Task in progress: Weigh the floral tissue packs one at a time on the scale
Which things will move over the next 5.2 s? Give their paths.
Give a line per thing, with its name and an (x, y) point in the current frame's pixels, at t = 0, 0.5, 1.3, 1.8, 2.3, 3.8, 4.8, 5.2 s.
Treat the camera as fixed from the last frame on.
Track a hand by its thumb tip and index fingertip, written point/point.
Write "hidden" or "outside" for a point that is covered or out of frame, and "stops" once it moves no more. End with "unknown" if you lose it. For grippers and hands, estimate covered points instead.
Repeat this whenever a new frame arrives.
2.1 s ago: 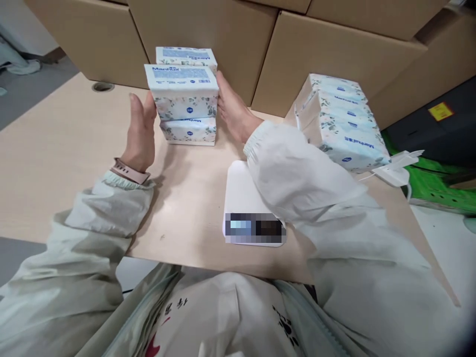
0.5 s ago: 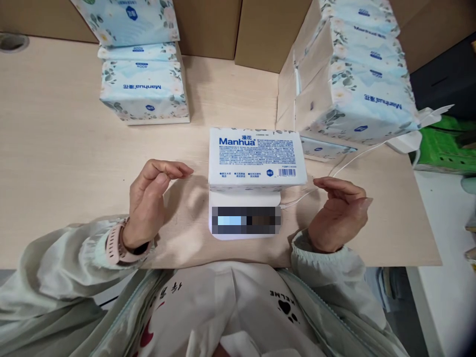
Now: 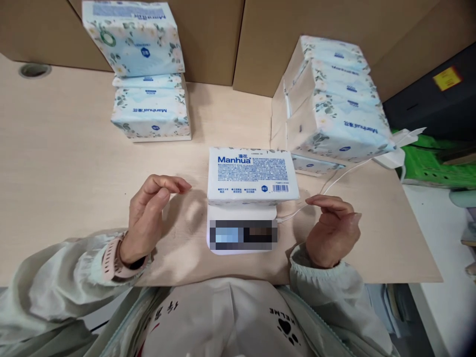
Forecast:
floral tissue pack: (251, 176) (251, 176) (228, 98) (228, 96) (235, 98) stops
floral tissue pack: (152, 113) (152, 113) (152, 113) (152, 113) (154, 112) (252, 175) stops
left hand: (172, 184)/(177, 192) (198, 194)/(197, 156) (218, 119)/(214, 98) (196, 102)/(184, 90) (108, 108)/(124, 119) (165, 192)/(168, 196) stops
right hand: (360, 212)/(314, 206) (294, 201)/(304, 174) (248, 115)/(251, 94) (207, 91)/(214, 101) (165, 79)/(183, 90) (362, 213)/(328, 199) (366, 215)/(321, 201) (364, 215)/(321, 201)

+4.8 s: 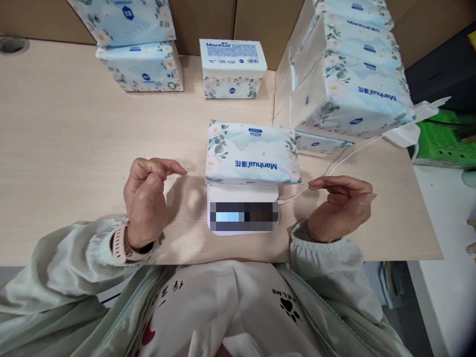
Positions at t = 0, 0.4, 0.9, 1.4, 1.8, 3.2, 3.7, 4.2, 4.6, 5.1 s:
floral tissue pack: (252, 154) (252, 154) (252, 154) (252, 154) (234, 97) (231, 93) stops
floral tissue pack: (125, 20) (125, 20) (125, 20) (125, 20) (125, 20) (107, 34) (232, 149) (246, 160) stops
left hand: (161, 173)/(162, 179) (160, 171)/(162, 178) (160, 171)/(162, 178) (187, 142)/(195, 136) (196, 99)/(207, 98) (34, 13)/(71, 20) (176, 200)/(183, 143) (184, 182)/(182, 145) (164, 166)/(173, 158) (161, 166)/(172, 165)
right hand: (372, 192)/(325, 181) (370, 193)/(325, 181) (365, 192)/(323, 182) (299, 179)/(313, 145) (259, 127)/(259, 89) unknown

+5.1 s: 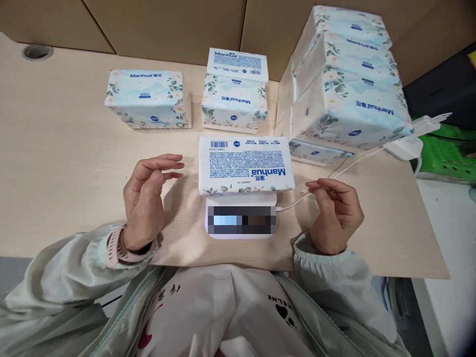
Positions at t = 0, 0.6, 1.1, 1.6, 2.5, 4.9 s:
floral tissue pack: (245, 166) (245, 166) (245, 166) (245, 166) (245, 166) (237, 37)
left hand: (163, 167)/(174, 167) (157, 169)/(174, 169) (157, 170)/(178, 173) (158, 171)/(176, 172) (155, 167)/(173, 169) (206, 54)/(199, 1)
right hand: (318, 187)/(318, 182) (321, 186)/(319, 183) (320, 186)/(319, 183) (324, 186)/(321, 183) (325, 186)/(324, 183) (265, 40)/(260, 37)

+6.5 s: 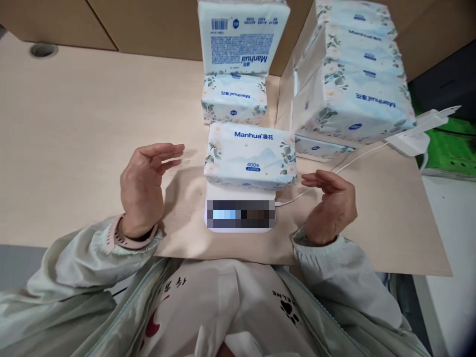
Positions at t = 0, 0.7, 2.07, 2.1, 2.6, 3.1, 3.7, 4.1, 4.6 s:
floral tissue pack: (251, 156) (251, 156) (241, 70) (237, 50) (232, 56) stops
floral tissue pack: (358, 100) (358, 100) (358, 100) (358, 100) (358, 100) (364, 105) (254, 157) stops
left hand: (143, 151)/(170, 149) (131, 148)/(173, 149) (170, 126)/(192, 99) (168, 110)/(191, 83) (186, 80)/(184, 44) (329, 105)/(353, 88) (177, 174)/(192, 149) (156, 156)/(177, 155) (137, 149)/(174, 158)
right hand: (336, 193)/(317, 172) (323, 181)/(317, 178) (271, 155)/(317, 77) (269, 139)/(315, 58) (260, 128)/(274, 80) (413, 140)/(409, 105) (322, 194)/(320, 162) (346, 189)/(330, 171) (347, 184)/(323, 177)

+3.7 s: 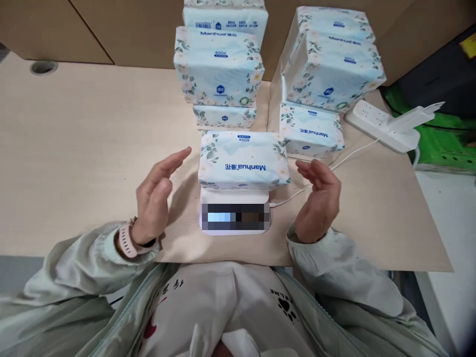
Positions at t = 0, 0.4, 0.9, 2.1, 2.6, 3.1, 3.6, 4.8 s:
floral tissue pack: (243, 161) (243, 161) (243, 161) (243, 161) (243, 161) (243, 161) (144, 139) (155, 81)
left hand: (168, 179)/(183, 155) (148, 163)/(169, 161) (129, 157)/(166, 163) (132, 158)/(170, 166) (140, 158)/(173, 165) (158, 164)/(186, 159) (152, 190)/(105, 134) (301, 93)/(306, 126)
right hand: (311, 194)/(308, 162) (334, 187)/(318, 171) (334, 183)/(312, 177) (316, 180)/(310, 176) (316, 180)/(311, 178) (306, 185)/(300, 166) (183, 175)/(156, 131) (363, 140)/(348, 129)

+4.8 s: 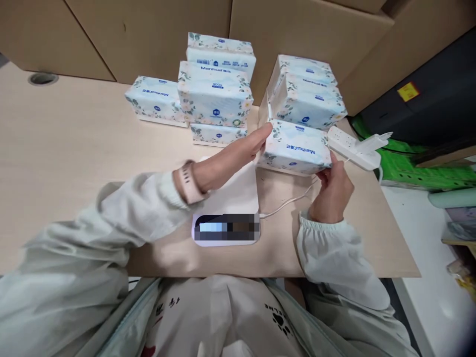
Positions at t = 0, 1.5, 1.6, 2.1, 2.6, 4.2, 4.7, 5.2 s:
floral tissue pack: (295, 148) (233, 175) (233, 175) (233, 175) (233, 175) hidden (148, 68) (148, 68)
left hand: (282, 124)/(288, 148) (159, 173)/(173, 175) stops
right hand: (334, 160)/(323, 151) (303, 193)/(278, 192) (302, 193)/(279, 192) (301, 192)/(279, 192) (303, 193)/(280, 192) (162, 219)/(134, 183) (350, 128)/(341, 123) unknown

